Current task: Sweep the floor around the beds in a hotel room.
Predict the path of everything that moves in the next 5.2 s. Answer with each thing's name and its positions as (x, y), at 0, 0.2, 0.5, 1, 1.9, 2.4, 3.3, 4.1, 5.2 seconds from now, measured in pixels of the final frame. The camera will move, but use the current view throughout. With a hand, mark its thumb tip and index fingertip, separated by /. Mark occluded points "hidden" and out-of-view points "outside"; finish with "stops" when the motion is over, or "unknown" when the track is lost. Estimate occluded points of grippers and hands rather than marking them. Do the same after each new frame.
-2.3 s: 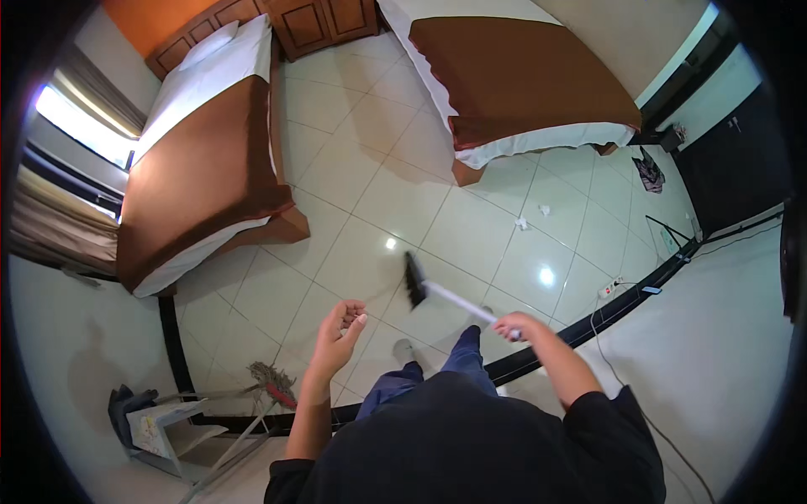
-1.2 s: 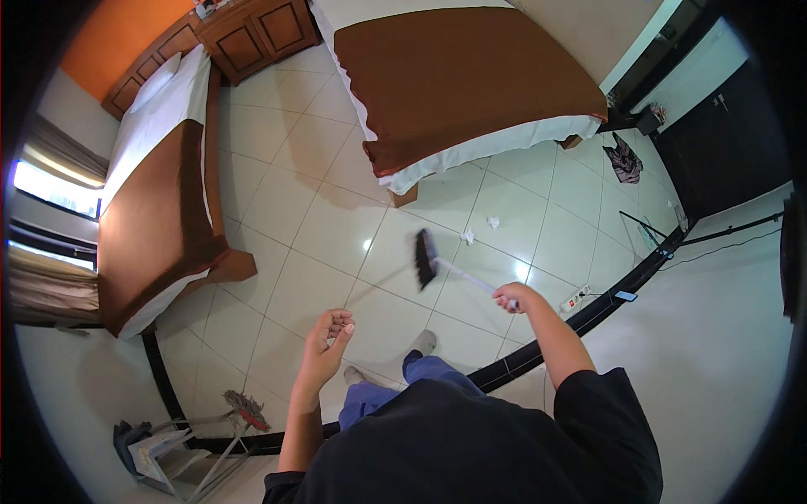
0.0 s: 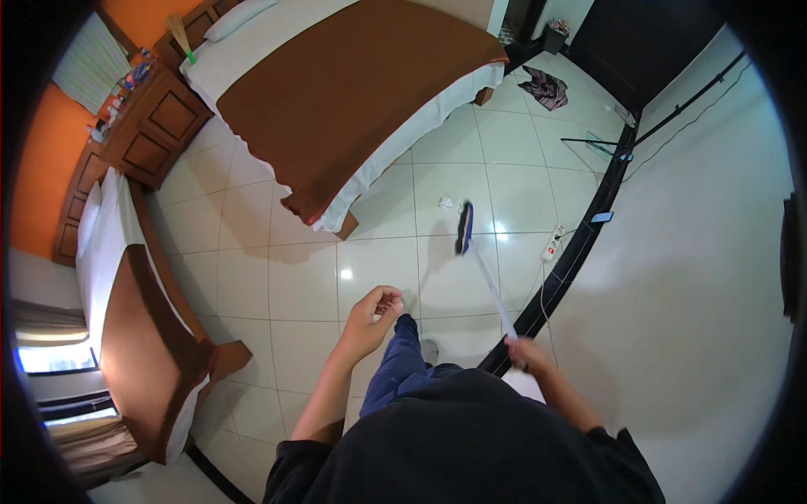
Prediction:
broom with black bristles and white handle: (485, 275) (488, 338) (471, 277) (507, 261) (500, 177) (413, 285) (475, 191) (499, 148) (512, 126)
left hand: (397, 307)/(397, 297) (399, 271)/(399, 262) (381, 245)/(381, 238) (410, 193)/(410, 188) (413, 189)/(409, 185) (408, 243)/(400, 240) (451, 234)/(444, 231) (447, 145)/(440, 143) (469, 124)/(460, 123)
right hand: (505, 341)/(509, 345) (515, 349)/(521, 352) (485, 265)/(493, 271) (509, 309)/(515, 313) (532, 240)/(534, 236) (442, 285)/(448, 282) (523, 203)/(525, 205) (529, 174)/(530, 173) (532, 155)/(533, 154)

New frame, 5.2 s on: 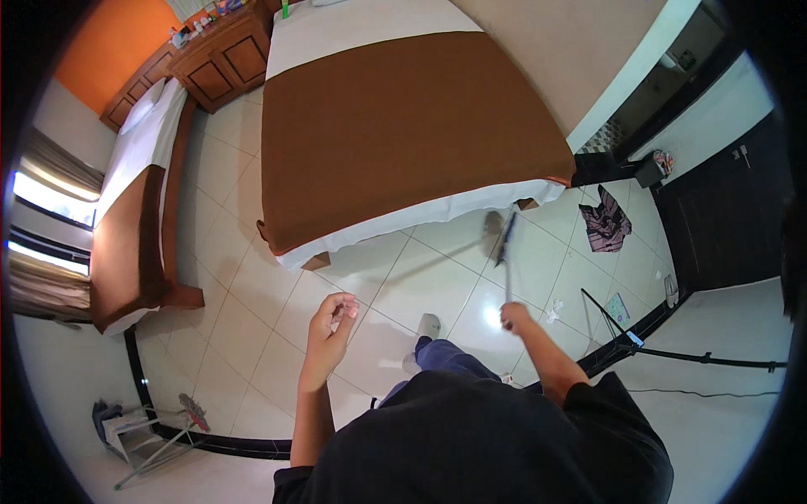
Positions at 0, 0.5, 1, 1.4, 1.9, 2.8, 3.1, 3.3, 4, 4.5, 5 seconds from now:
broom with black bristles and white handle: (507, 270) (388, 343) (532, 306) (417, 345) (536, 303) (511, 276) (588, 267) (589, 275) (602, 307) (523, 301) (593, 264)
crumpled white tissue: (551, 316) (551, 316) (551, 316) (551, 316) (551, 316) (551, 316) (551, 316) (551, 316) (594, 273) (645, 243) hidden
crumpled white tissue: (557, 306) (557, 306) (557, 306) (557, 306) (557, 306) (557, 306) (557, 306) (557, 306) (576, 272) (592, 251) (592, 251)
left hand: (356, 311)/(354, 301) (366, 366)/(364, 355) (400, 370)/(400, 360) (409, 358)/(409, 348) (449, 324)/(447, 315) (541, 278)/(538, 270) (544, 280)/(540, 272) (557, 275)/(554, 267) (569, 285)/(568, 277) (574, 282)/(573, 274) (547, 289)/(543, 281)
right hand: (505, 313)/(506, 312) (421, 363)/(423, 365) (539, 342)/(542, 345) (456, 385)/(455, 382) (555, 334)/(553, 334) (529, 305)/(530, 308) (588, 296)/(592, 299) (596, 321)/(597, 323) (613, 340)/(612, 340) (554, 338)/(551, 340) (592, 305)/(591, 306)

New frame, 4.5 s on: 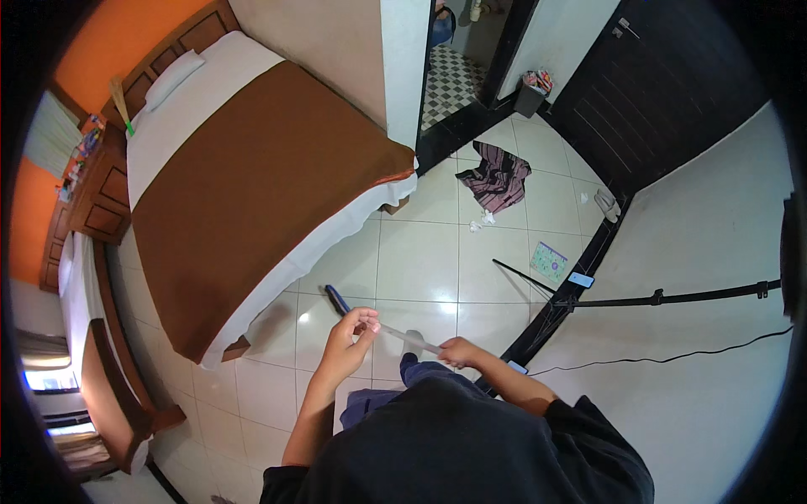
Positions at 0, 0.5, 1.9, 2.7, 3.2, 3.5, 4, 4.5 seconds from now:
broom with black bristles and white handle: (390, 330) (473, 245) (340, 369) (384, 308) (300, 400) (293, 372) (437, 238) (320, 335)
left hand: (376, 327)/(375, 317) (348, 346)/(346, 337) (266, 422)/(263, 414) (248, 439)/(245, 431) (242, 423)/(240, 415) (231, 420)/(229, 412) (229, 369)/(227, 362) (263, 330)/(264, 323)
right hand: (440, 354)/(441, 354) (491, 288)/(490, 289) (399, 380)/(402, 378) (424, 335)/(427, 337) (346, 410)/(348, 410) (322, 375)/(325, 376) (439, 278)/(439, 277) (367, 355)/(372, 360)

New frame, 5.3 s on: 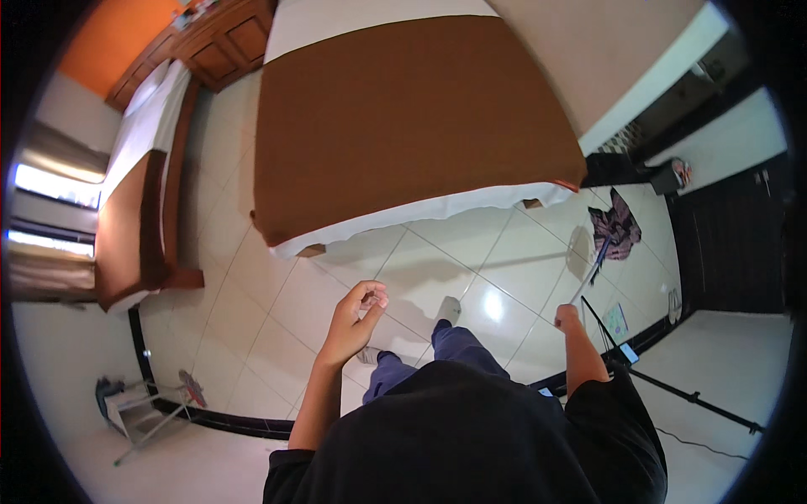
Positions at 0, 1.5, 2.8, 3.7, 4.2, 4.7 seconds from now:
broom with black bristles and white handle: (588, 276) (325, 318) (251, 354) (216, 320) (234, 268) (207, 358)
left hand: (385, 301)/(383, 289) (246, 408)/(244, 402) (221, 430)/(221, 425) (176, 392)/(178, 390) (180, 398)/(181, 397) (184, 404)/(184, 404)
right hand: (564, 324)/(565, 326) (339, 353)/(339, 352) (285, 346)/(286, 345) (240, 302)/(240, 301) (243, 299)/(238, 297) (229, 329)/(232, 326)

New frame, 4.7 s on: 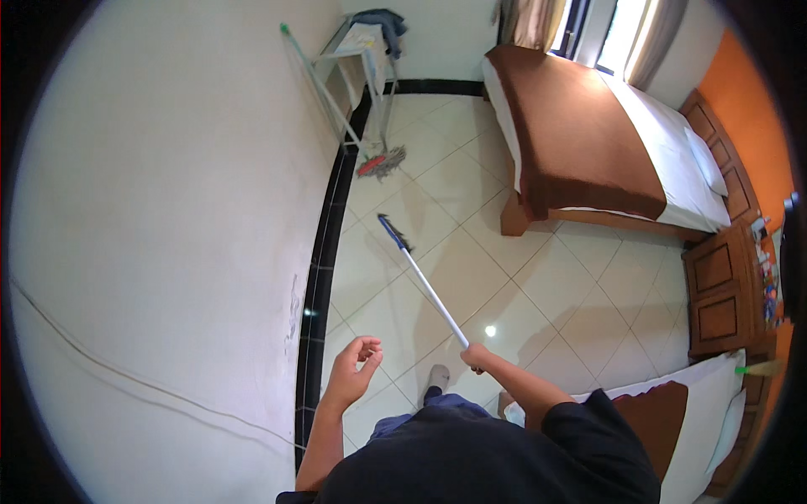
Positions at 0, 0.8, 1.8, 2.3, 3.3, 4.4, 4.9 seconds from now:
broom with black bristles and white handle: (429, 290) (448, 286) (389, 325) (348, 363) (338, 321) (334, 279) (394, 224)
left hand: (380, 356)/(377, 345) (354, 367)/(350, 358) (278, 384)/(276, 377) (246, 400)/(244, 395) (239, 327)/(237, 325) (255, 281)/(254, 280) (272, 247)/(272, 247)
right hand: (461, 353)/(464, 357) (479, 302)/(484, 302) (434, 321)/(437, 321) (396, 345)/(403, 337) (376, 294)/(385, 293) (386, 267)/(389, 269) (434, 208)/(442, 209)

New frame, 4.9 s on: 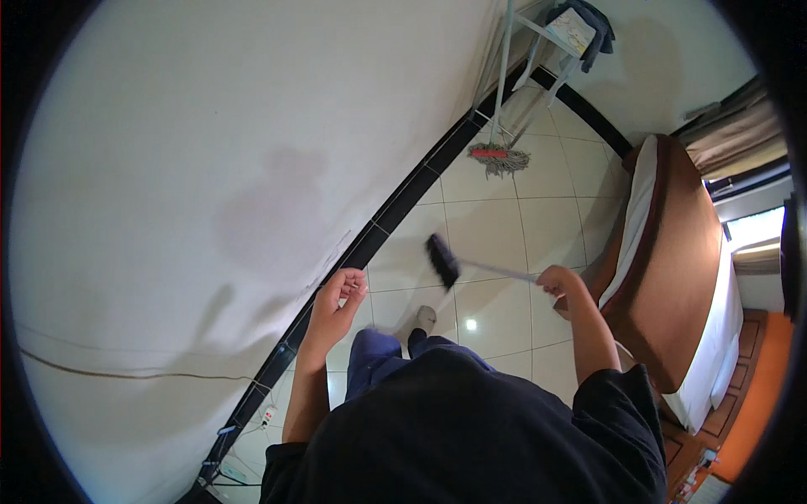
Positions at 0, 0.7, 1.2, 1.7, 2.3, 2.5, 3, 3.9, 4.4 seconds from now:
broom with black bristles and white handle: (487, 267) (493, 341) (553, 212) (488, 333) (586, 218) (594, 225) (575, 299) (609, 244) (606, 145)
left hand: (365, 287)/(363, 278) (452, 210)/(453, 203) (458, 183)/(460, 180) (513, 180)/(516, 178) (590, 150)/(588, 148) (604, 160)/(603, 158) (621, 157)/(619, 156) (623, 106)/(622, 107) (608, 83)/(607, 84)
right hand: (533, 287)/(537, 290) (515, 345)/(522, 354) (530, 271)/(533, 281) (504, 346)/(507, 356) (567, 245)/(571, 255) (574, 278)/(578, 285) (574, 276)/(579, 282) (592, 229)/(597, 230) (597, 153)/(602, 159)

